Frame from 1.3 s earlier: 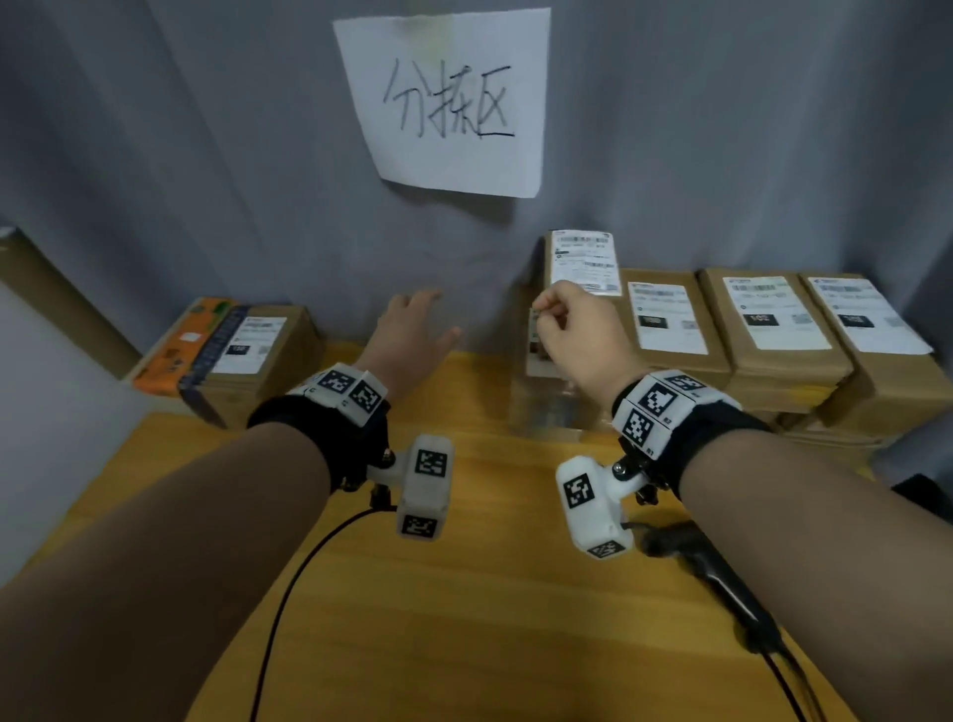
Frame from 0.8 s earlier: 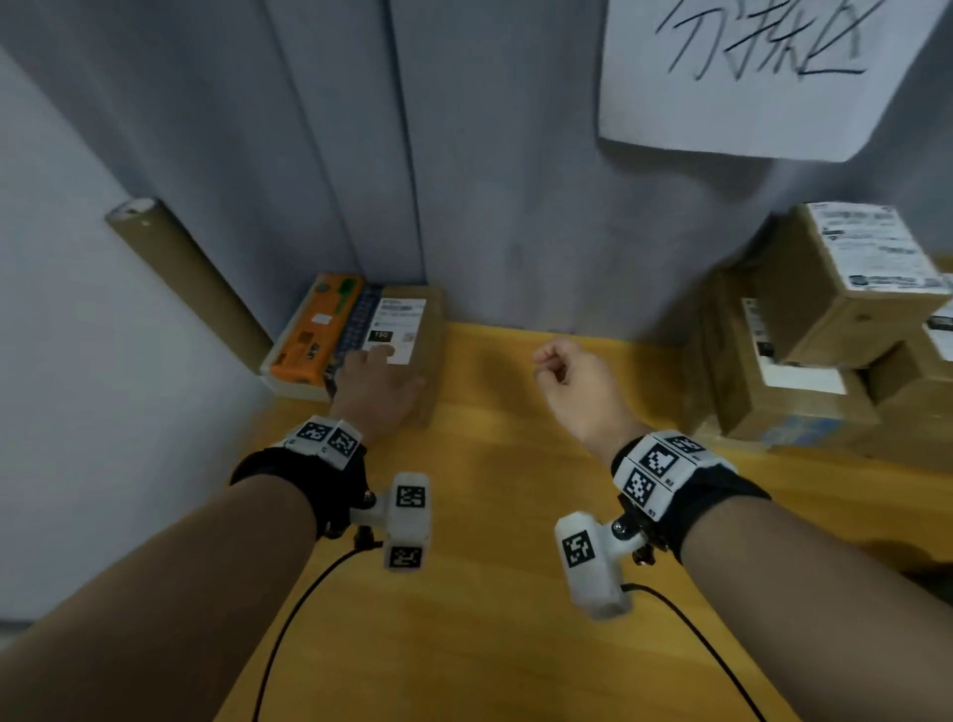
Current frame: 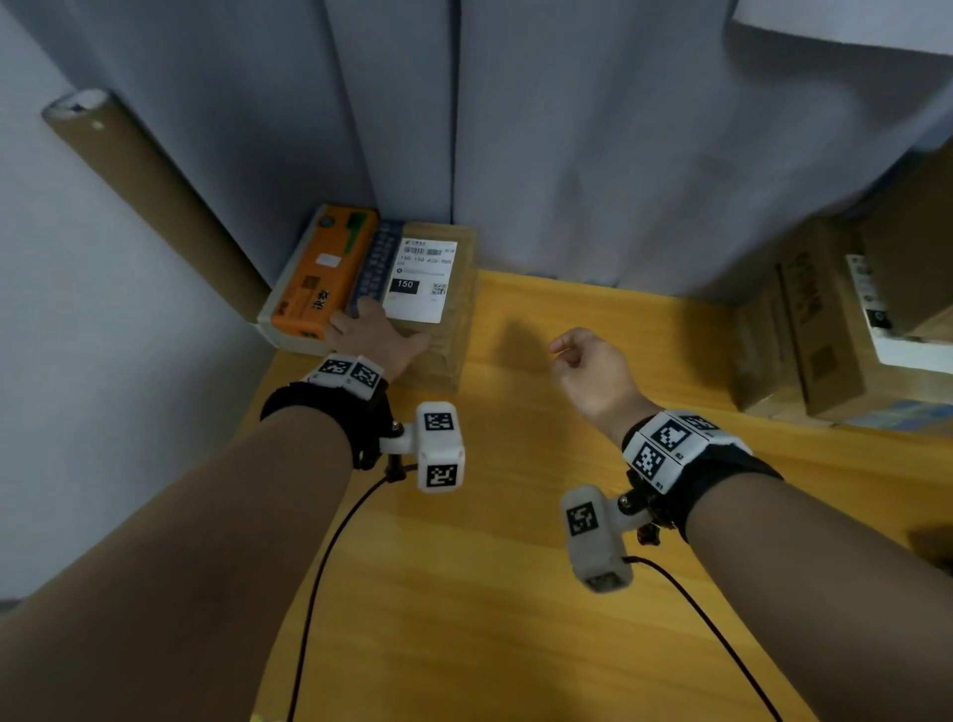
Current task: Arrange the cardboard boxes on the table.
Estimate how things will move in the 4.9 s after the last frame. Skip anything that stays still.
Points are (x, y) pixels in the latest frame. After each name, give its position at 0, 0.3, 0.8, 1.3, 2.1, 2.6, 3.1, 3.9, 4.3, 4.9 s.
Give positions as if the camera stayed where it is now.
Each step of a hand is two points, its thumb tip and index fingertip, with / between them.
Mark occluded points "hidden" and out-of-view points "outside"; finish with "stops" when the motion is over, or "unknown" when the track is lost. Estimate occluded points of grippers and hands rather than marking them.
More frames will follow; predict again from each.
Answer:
cardboard box with dark blue tape: (420, 295) (473, 314) (496, 338) (599, 280) outside outside outside outside stops
left hand: (425, 342)/(369, 311) (453, 381)/(385, 316) (450, 385)/(420, 366) (487, 291)/(491, 303) outside outside outside outside outside outside/(932, 587)
right hand: (561, 357)/(549, 350) (515, 356)/(535, 343) (498, 385)/(548, 342) (672, 323)/(702, 281) outside outside outside outside outside outside

